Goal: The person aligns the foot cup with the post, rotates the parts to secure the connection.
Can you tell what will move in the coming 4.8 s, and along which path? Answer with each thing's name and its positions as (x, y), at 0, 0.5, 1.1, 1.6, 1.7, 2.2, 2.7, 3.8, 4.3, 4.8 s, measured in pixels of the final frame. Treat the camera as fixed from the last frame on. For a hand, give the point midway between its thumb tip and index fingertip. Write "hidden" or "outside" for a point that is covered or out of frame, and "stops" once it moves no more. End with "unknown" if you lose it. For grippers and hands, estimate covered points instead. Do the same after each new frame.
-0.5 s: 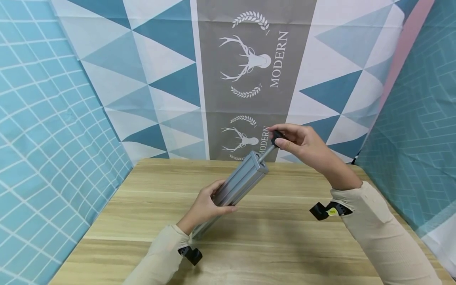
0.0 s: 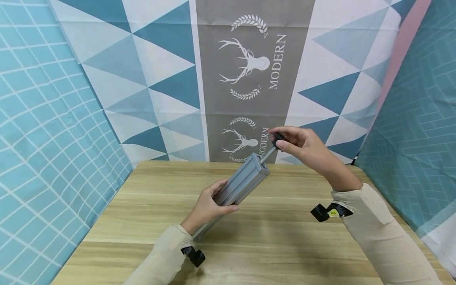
black foot cup with threaded rod: (275, 145) (278, 147) (287, 153) (286, 153) (285, 153) (284, 153) (287, 155) (288, 156) stops
right hand: (271, 138) (274, 139) (293, 150) (288, 149) (287, 149) (283, 149) (287, 152) (289, 156) (290, 154) (291, 159)

